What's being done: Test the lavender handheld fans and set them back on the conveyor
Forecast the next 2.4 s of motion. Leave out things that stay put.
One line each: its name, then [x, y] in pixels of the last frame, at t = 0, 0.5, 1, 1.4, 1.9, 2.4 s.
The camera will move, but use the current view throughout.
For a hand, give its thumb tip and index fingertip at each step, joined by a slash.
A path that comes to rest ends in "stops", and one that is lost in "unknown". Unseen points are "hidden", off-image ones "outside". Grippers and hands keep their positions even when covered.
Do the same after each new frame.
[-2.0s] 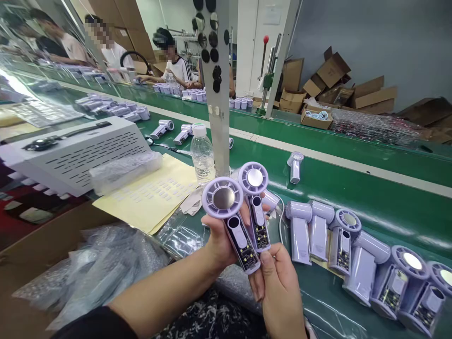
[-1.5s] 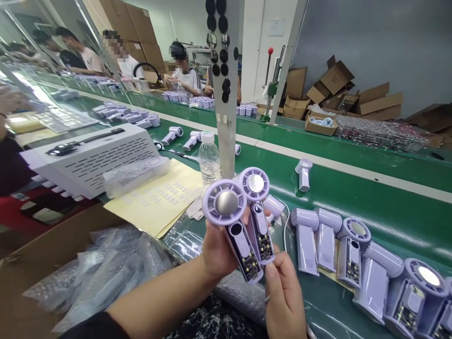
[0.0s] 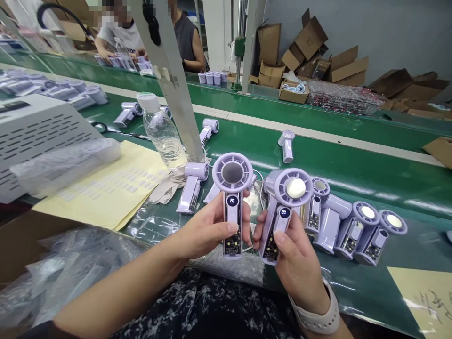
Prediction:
lavender handheld fan: [232, 196] [236, 204] [238, 195] [240, 200] [252, 211] [262, 202]
lavender handheld fan: [282, 211] [284, 219] [284, 214] [285, 214] [289, 222] [316, 235]
left hand: [242, 226]/[248, 201] [245, 220]/[246, 210] [248, 213]/[246, 203] [255, 213]/[245, 197] [247, 209]/[252, 196] [264, 199]/[277, 207]
right hand: [276, 226]/[272, 210] [283, 222]/[271, 217] [283, 220]/[273, 215] [296, 214]/[276, 217] [302, 215]/[284, 211] [328, 220]/[305, 221]

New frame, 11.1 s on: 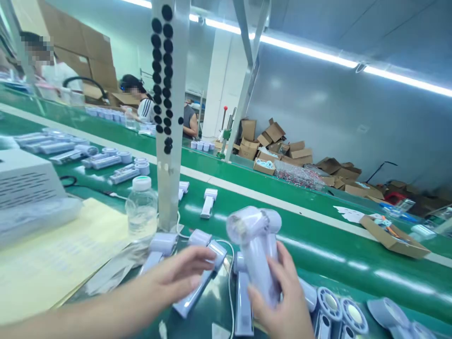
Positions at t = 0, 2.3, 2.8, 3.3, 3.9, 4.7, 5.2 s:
lavender handheld fan: hidden hidden [156, 269] [166, 273] [153, 289] [160, 265] [215, 292]
lavender handheld fan: hidden hidden [183, 253] [194, 254] [188, 262] [237, 288] [260, 321]
white charging cable: [232, 292] [232, 292] [225, 309] [209, 302] [218, 302] outside outside

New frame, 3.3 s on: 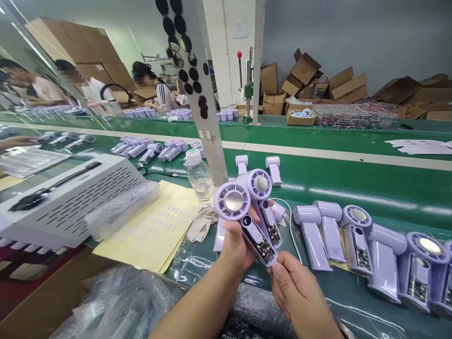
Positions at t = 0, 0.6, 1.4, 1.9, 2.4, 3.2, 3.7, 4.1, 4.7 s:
lavender handheld fan: [244, 222] [239, 234] [232, 217] [293, 235] [296, 239] [287, 249] [285, 237] [282, 236] [292, 244]
lavender handheld fan: [264, 205] [261, 212] [309, 232] [342, 256] [337, 252] [338, 264] [335, 256] [330, 256] [338, 255]
white charging cable: [295, 243] [299, 242] [328, 292] stops
left hand: [227, 226]/[258, 223] [214, 237]/[255, 236] [234, 219]/[241, 217] [316, 270]/[310, 239] [317, 267]/[307, 246] [302, 261]/[298, 248] [298, 253]/[293, 240] [293, 234]/[288, 236] [302, 246]/[296, 246]
right hand: [271, 258]/[269, 282] [277, 258]/[275, 284] [294, 255]/[292, 236] [336, 272]/[325, 247] [336, 271]/[321, 245] [334, 268]/[318, 264] [332, 262]/[316, 256] [328, 262]/[313, 258] [334, 257]/[321, 259]

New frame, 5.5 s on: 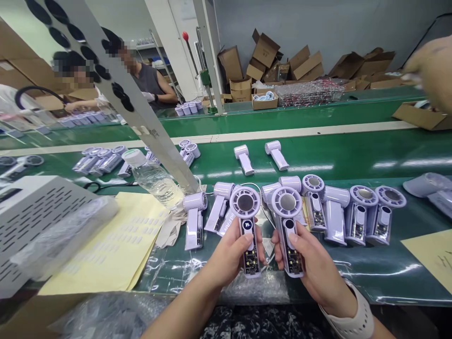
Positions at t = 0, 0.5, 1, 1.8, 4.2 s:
lavender handheld fan: [247, 225] [248, 226] [261, 235] [255, 239] [182, 237]
lavender handheld fan: [289, 225] [288, 232] [296, 240] [296, 243] hidden
left hand: [256, 231]/[257, 227] [259, 229]/[252, 217] [258, 229]/[262, 215] [252, 232]/[267, 240] [172, 229]/[199, 229]
right hand: [284, 228]/[277, 234] [300, 227]/[279, 229] [306, 227]/[285, 225] [301, 226]/[285, 233] unknown

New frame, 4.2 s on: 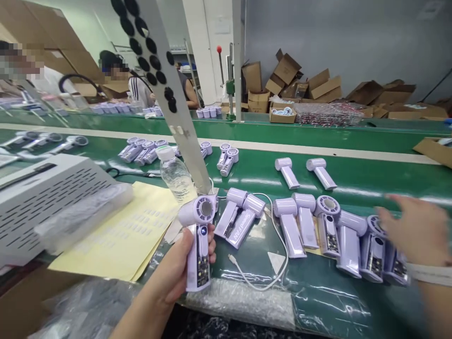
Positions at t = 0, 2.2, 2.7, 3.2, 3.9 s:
lavender handheld fan: [198, 237] [431, 206] hidden hidden hidden
lavender handheld fan: [321, 173] [321, 173] [321, 173] [317, 154] [215, 206]
lavender handheld fan: [287, 171] [287, 171] [287, 171] [309, 157] [201, 222]
left hand: [192, 227]/[213, 231] [257, 218]/[257, 200] [242, 207]/[240, 193] unknown

